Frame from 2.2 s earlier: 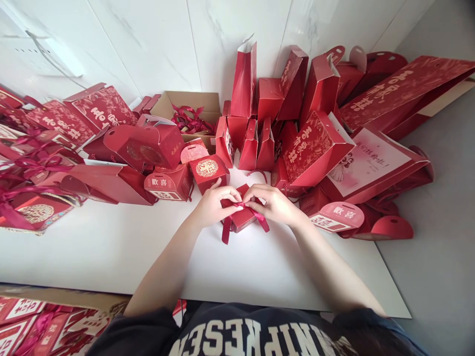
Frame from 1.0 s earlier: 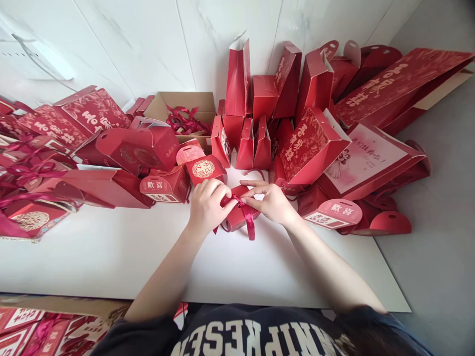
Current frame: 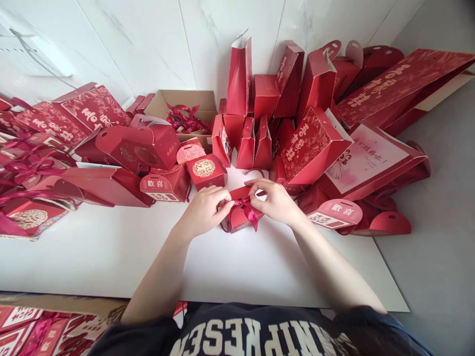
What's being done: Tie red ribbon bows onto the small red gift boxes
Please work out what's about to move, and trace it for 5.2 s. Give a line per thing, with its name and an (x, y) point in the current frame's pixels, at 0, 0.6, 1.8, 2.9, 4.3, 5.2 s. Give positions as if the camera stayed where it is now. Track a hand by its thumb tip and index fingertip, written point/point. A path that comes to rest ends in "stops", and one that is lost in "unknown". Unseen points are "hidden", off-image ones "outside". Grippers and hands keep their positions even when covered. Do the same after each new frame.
left hand: (231, 202)/(226, 209) (232, 197)/(232, 190) (227, 196)/(231, 196) (231, 198)/(232, 198) (229, 197)/(225, 208) (234, 198)/(227, 208)
right hand: (254, 199)/(253, 200) (259, 191)/(254, 190) (251, 198)/(246, 195) (248, 200)/(251, 204) (249, 197)/(253, 204) (246, 202)/(250, 209)

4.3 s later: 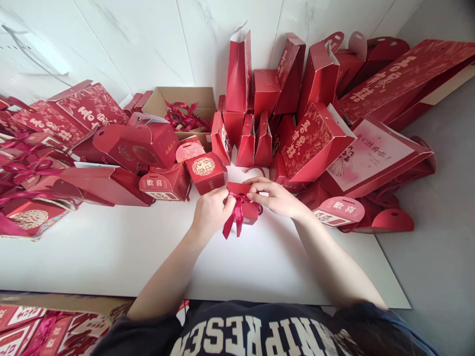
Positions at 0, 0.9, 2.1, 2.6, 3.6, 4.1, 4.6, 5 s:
left hand: (229, 196)/(225, 207) (234, 197)/(227, 206) (229, 199)/(239, 198) (236, 198)/(230, 206) (234, 196)/(228, 207) (237, 201)/(234, 210) (235, 197)/(228, 210) (233, 193)/(227, 207)

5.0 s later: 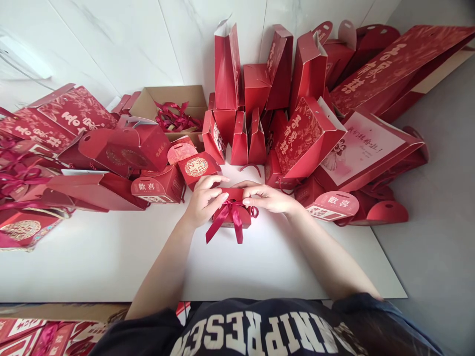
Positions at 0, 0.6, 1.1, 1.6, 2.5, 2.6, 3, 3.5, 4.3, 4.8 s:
left hand: (226, 194)/(222, 208) (230, 196)/(220, 209) (221, 190)/(221, 208) (229, 192)/(222, 207) (222, 191)/(215, 206) (222, 191)/(216, 206) (221, 191)/(214, 205) (225, 188)/(223, 200) (241, 208)/(238, 206) (222, 218)/(214, 239)
right hand: (245, 203)/(250, 210) (246, 201)/(251, 207) (248, 196)/(252, 205) (244, 198)/(253, 206) (251, 196)/(257, 202) (252, 196)/(257, 203) (253, 194)/(257, 201) (255, 185)/(254, 204) (252, 177)/(256, 199) (249, 198)/(253, 206)

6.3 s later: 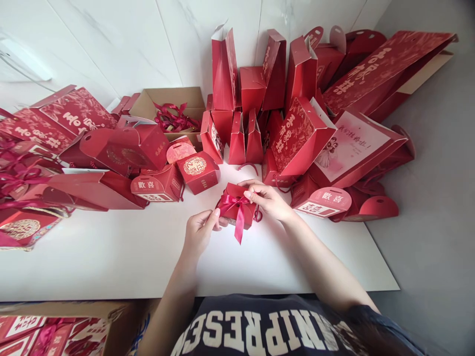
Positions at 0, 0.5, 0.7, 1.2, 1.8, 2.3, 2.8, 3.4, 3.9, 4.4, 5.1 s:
left hand: (219, 211)/(216, 230) (234, 196)/(228, 198) (230, 195)/(222, 204) (224, 191)/(216, 206) (225, 192)/(213, 204) (224, 191)/(211, 206) (225, 192)/(215, 206) (227, 193)/(217, 208) (227, 191)/(217, 207) (226, 189)/(217, 206) (230, 199)/(211, 204)
right hand: (246, 193)/(252, 204) (225, 226)/(239, 211) (238, 218)/(238, 208) (237, 209)/(242, 205) (250, 201)/(249, 201) (252, 193)/(260, 203) (254, 205)/(253, 199) (255, 192)/(260, 193) (256, 192)/(260, 191) (263, 187)/(267, 176) (234, 230)/(231, 234)

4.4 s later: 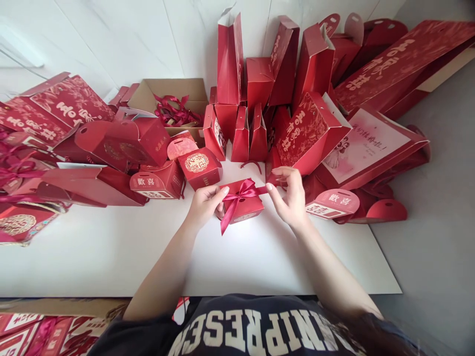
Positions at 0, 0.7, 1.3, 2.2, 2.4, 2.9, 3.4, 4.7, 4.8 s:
left hand: (229, 188)/(220, 205) (233, 198)/(213, 203) (229, 192)/(216, 201) (236, 196)/(227, 200) (236, 197)/(219, 204) (235, 200)/(222, 203) (231, 196)/(232, 194) (220, 194)/(220, 190) (226, 208)/(226, 182)
right hand: (268, 187)/(272, 175) (238, 231)/(234, 235) (255, 203)/(246, 204) (243, 204)/(237, 184) (244, 198)/(239, 183) (257, 189)/(250, 186) (254, 194)/(256, 188) (263, 192)/(256, 193) (257, 202)/(252, 184)

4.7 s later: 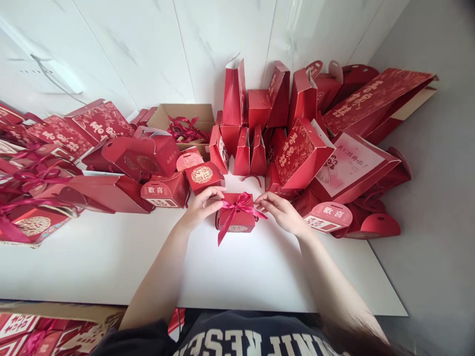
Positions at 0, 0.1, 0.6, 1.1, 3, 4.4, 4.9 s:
small red gift box: (237, 213) (236, 213) (243, 199) (238, 207) (240, 215) (239, 220) (242, 219)
red satin ribbon bow: (237, 206) (236, 207) (242, 202) (237, 208) (239, 210) (239, 216) (241, 214)
left hand: (223, 203)/(223, 200) (228, 216)/(229, 192) (232, 210)/(223, 176) (238, 213)/(222, 179) (227, 202)/(233, 186) (224, 207)/(211, 221) (234, 216)/(232, 219)
right hand: (263, 203)/(257, 204) (257, 212)/(253, 195) (251, 219)/(263, 182) (241, 226)/(254, 190) (260, 205)/(253, 196) (248, 211)/(251, 214) (247, 206)/(252, 213)

